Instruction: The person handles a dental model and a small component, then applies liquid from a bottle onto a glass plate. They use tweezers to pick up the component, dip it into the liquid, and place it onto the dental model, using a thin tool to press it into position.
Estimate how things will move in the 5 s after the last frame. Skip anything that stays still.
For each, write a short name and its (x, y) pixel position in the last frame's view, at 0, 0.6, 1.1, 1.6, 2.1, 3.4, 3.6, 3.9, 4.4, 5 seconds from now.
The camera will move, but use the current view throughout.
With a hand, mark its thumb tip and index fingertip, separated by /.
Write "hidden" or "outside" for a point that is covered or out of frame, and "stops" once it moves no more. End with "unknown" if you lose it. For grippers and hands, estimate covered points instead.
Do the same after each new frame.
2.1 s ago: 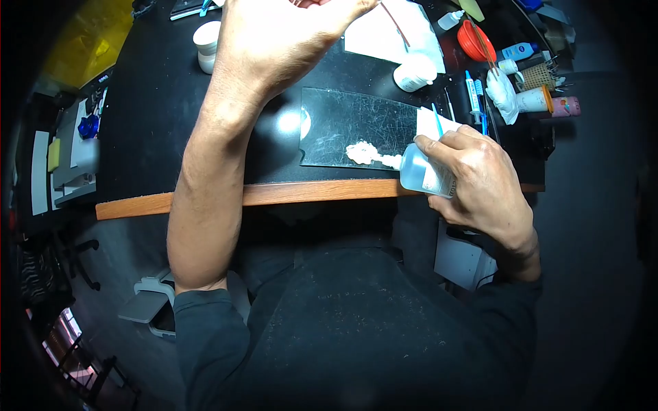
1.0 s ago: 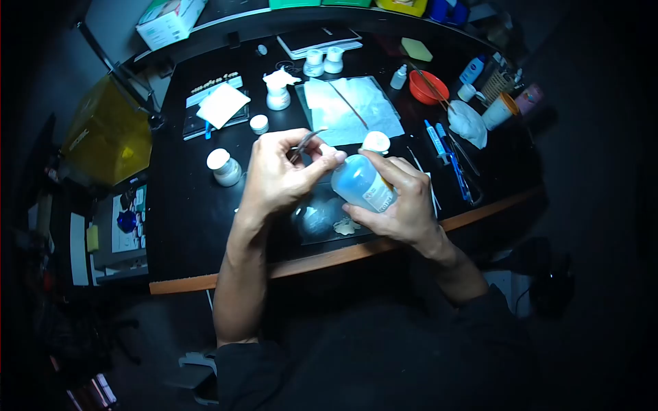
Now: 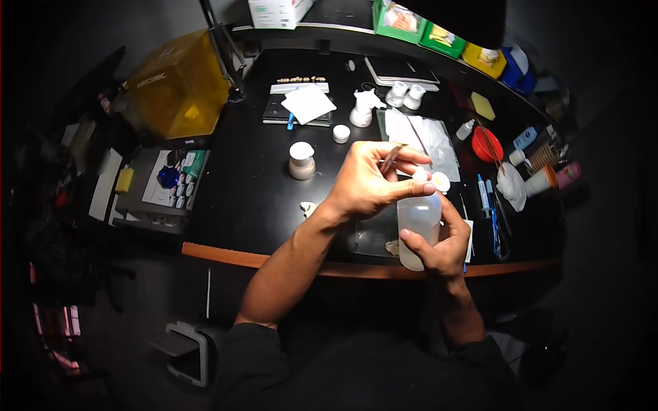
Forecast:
translucent plastic bottle with white cap: (418, 221) (425, 220) (387, 167) (376, 150) stops
metal tweezers: (390, 159) (384, 158) (359, 145) (335, 133) (330, 137) (318, 135) (321, 136) (325, 134) (331, 134) (411, 187)
left hand: (431, 190)/(428, 159) (421, 177)/(421, 159) (381, 127)/(373, 115) (362, 122)/(356, 125) (350, 128)/(346, 126) (336, 126)/(330, 125) (339, 127)/(333, 126) (342, 128)/(338, 126) (353, 128)/(348, 125) (428, 184)/(431, 177)
right hand: (403, 235)/(417, 189) (411, 228)/(424, 186) (373, 188)/(401, 156) (412, 175)/(427, 129) (579, 164)/(579, 158) (562, 133)/(562, 132) (550, 131)/(550, 132) (550, 135)/(552, 132) (574, 115)/(577, 113) (541, 186)/(543, 176)

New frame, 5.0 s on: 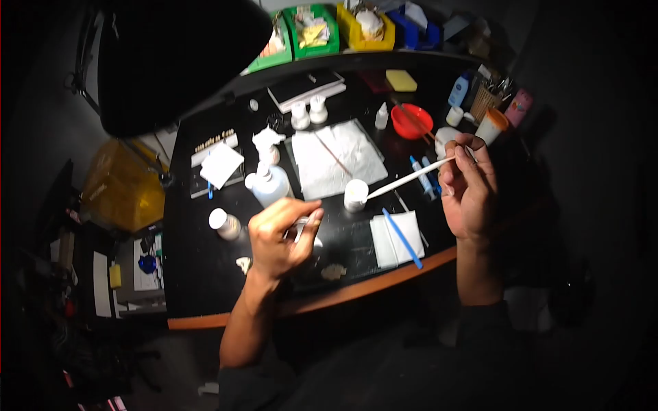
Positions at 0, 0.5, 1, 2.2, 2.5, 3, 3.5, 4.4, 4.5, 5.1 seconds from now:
metal tweezers: (299, 223) (312, 224) (307, 229) (313, 240) (305, 244) (295, 249) (318, 230) (318, 238) (320, 238) (312, 236)
small dental crown: hidden (336, 219) (331, 221) (321, 230) (316, 224) (311, 216) (327, 222) (341, 228) (342, 228) (352, 223)
thin white sculpting tool: (413, 176) (373, 200) (374, 234) (377, 259) (375, 260) (375, 260) (388, 250) (364, 233) (365, 233) (367, 228)
left hand: (317, 212)/(317, 204) (328, 227)/(333, 226) (322, 244)/(328, 235) (311, 241)/(313, 254) (311, 234)/(324, 259) (302, 226)/(320, 252) (318, 231)/(326, 243) (324, 242)/(327, 233) (324, 242)/(325, 234) (317, 238)/(316, 234)
right hand: (459, 151)/(457, 139) (419, 193)/(408, 166) (379, 231)/(377, 229) (374, 258)/(375, 254) (372, 260)/(371, 255) (371, 259)/(370, 257) (382, 248)/(373, 243) (344, 229)/(344, 227) (345, 230)/(345, 228) (356, 224)/(351, 221)

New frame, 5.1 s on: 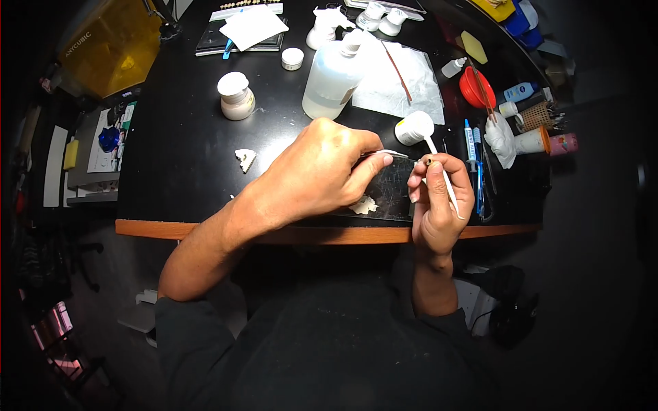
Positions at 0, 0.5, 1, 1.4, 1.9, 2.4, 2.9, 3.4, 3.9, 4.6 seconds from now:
metal tweezers: (374, 154) (367, 153) (371, 161) (194, 176) (271, 178) (324, 159) (295, 181) stops
small dental crown: (429, 161) (427, 166) (406, 178) (412, 174) hidden hidden hidden hidden hidden hidden
thin white sculpting tool: (444, 176) (441, 180) (421, 186) (433, 187) (493, 187) (477, 191) (478, 193) (482, 195) (484, 197) (525, 181)
yellow dental model: hidden hidden hidden hidden hidden hidden outside hidden hidden (529, 204)
left hand: (383, 159)/(377, 153) (386, 160)/(375, 154) (390, 183)/(380, 163) (224, 178)/(217, 178) (305, 180)/(296, 174) (327, 173)/(329, 153) (474, 16)/(474, 8) outside outside (468, 168)/(489, 163)
right hand: (434, 165)/(428, 158) (436, 169)/(425, 167) (411, 180)/(403, 184) (413, 179)/(412, 178) (482, 185)/(480, 186) (467, 187)/(466, 189) (470, 192)/(469, 194) (473, 194)/(475, 194) (475, 195)/(479, 193) (519, 178)/(515, 178)

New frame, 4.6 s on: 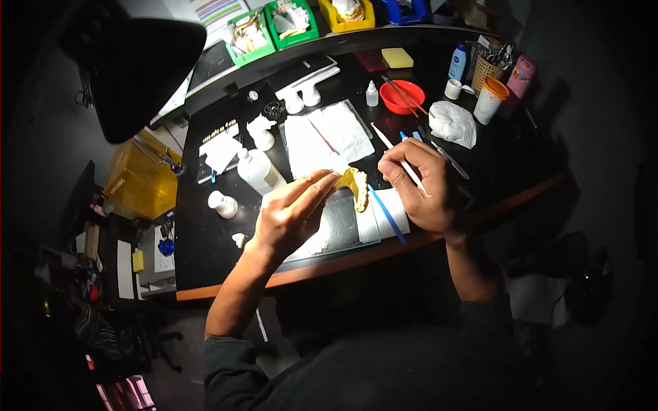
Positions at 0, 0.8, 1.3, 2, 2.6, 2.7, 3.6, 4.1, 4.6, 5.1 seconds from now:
small dental crown: hidden hidden (364, 199) (361, 203) (362, 198) (360, 202) (346, 235) (348, 240) (344, 241) hidden
thin white sculpting tool: (400, 160) (374, 190) (381, 188) (377, 192) (378, 190) (379, 190) (359, 212) (357, 217) (353, 218) (351, 218)
yellow dental model: (354, 187) (335, 223) (336, 226) (333, 229) (334, 227) (334, 228) (322, 238) (322, 243) stops
left hand: (330, 189)/(337, 175) (326, 216)/(337, 200) (327, 219)/(340, 203) (330, 221)/(336, 208) (334, 220)/(335, 207) (334, 222)/(335, 209) (336, 248)/(336, 224) (334, 254)/(335, 231) stops
right hand: (384, 164)/(387, 166) (361, 196)/(364, 196) (367, 199)/(370, 198) (363, 204)/(365, 202) (366, 197)/(362, 198) (366, 201)/(365, 200) (351, 235)/(343, 226) (348, 243)/(342, 237) (346, 243)/(336, 237) (345, 241)/(335, 235)

